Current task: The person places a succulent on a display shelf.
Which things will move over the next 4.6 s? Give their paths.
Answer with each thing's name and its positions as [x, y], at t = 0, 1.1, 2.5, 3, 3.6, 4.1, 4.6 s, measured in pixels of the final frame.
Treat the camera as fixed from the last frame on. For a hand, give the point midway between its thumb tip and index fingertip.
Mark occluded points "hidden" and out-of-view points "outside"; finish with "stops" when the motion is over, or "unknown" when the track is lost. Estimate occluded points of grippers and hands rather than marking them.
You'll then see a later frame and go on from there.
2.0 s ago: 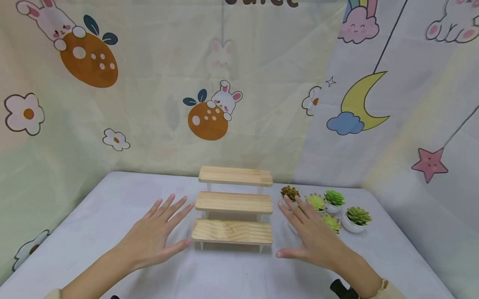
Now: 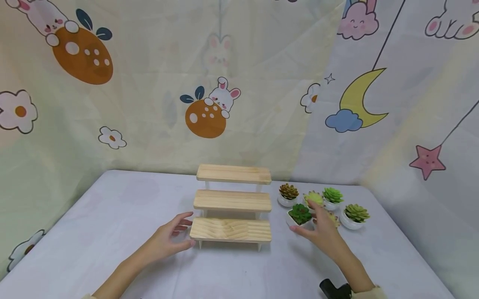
dark green succulent in square white pot: [299, 218] [296, 218] [292, 220] [291, 220] [294, 215] [294, 212] [274, 217]
right hand: [302, 213] [303, 216] [299, 223] [298, 224] [302, 218] [302, 215] [282, 219]

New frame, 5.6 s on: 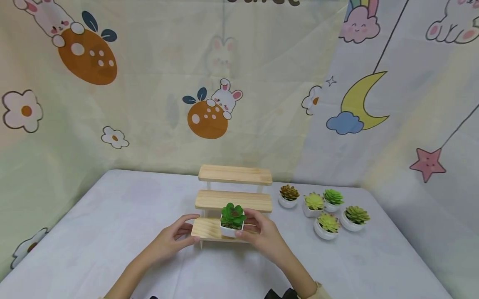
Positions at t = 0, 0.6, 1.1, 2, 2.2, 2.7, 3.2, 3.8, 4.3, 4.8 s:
dark green succulent in square white pot: [232, 220] [221, 221] stops
right hand: [240, 221] [229, 222] [226, 222] [232, 220] [240, 217] [272, 206] [306, 206] [335, 209] [337, 218] [334, 222]

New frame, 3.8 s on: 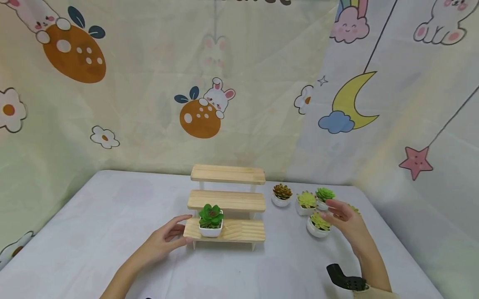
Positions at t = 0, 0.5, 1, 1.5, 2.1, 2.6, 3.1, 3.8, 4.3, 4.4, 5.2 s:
pale green succulent in round white pot: [320, 225] [320, 225] [320, 225] [319, 224] [320, 224] [319, 224] [319, 223] [318, 224] [315, 220] [314, 220] [293, 214]
right hand: [327, 207] [329, 216] [327, 220] [324, 222] [325, 225] [324, 226] [324, 227] [324, 227] [321, 224] [320, 223] [296, 216]

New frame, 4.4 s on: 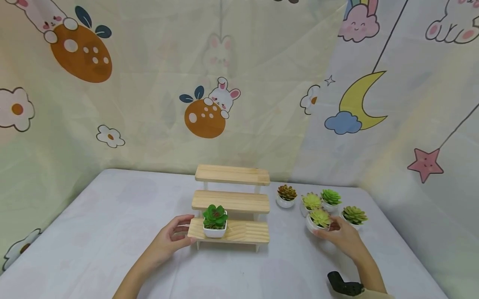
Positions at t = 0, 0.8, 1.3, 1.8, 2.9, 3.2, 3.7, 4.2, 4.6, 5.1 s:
pale green succulent in round white pot: [319, 222] [298, 216] [273, 223] [256, 228] [246, 225] stops
right hand: [325, 225] [301, 218] [276, 226] [260, 232] [250, 232] [250, 232] [261, 226] [303, 207] [319, 206] [321, 208]

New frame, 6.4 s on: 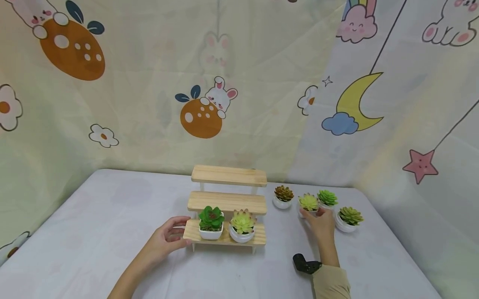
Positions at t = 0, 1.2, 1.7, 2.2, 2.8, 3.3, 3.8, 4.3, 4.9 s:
pale green succulent in angular white pot: [308, 206] [310, 192] [298, 183] [270, 189] [254, 195] [247, 194] [230, 192] [221, 191] [215, 191]
right hand: [314, 212] [316, 195] [305, 186] [277, 191] [260, 198] [254, 196] [237, 193] [227, 192] [222, 192]

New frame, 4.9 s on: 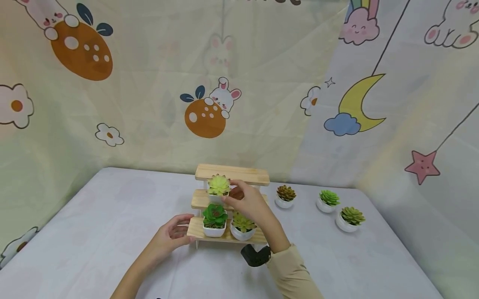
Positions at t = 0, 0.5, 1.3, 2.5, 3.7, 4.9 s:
reddish-brown succulent in round white pot: [285, 197] [285, 197] [285, 197] [285, 197] [277, 198] [275, 202]
right hand: [225, 190] [227, 190] [270, 188] [294, 195] [283, 203] [276, 206]

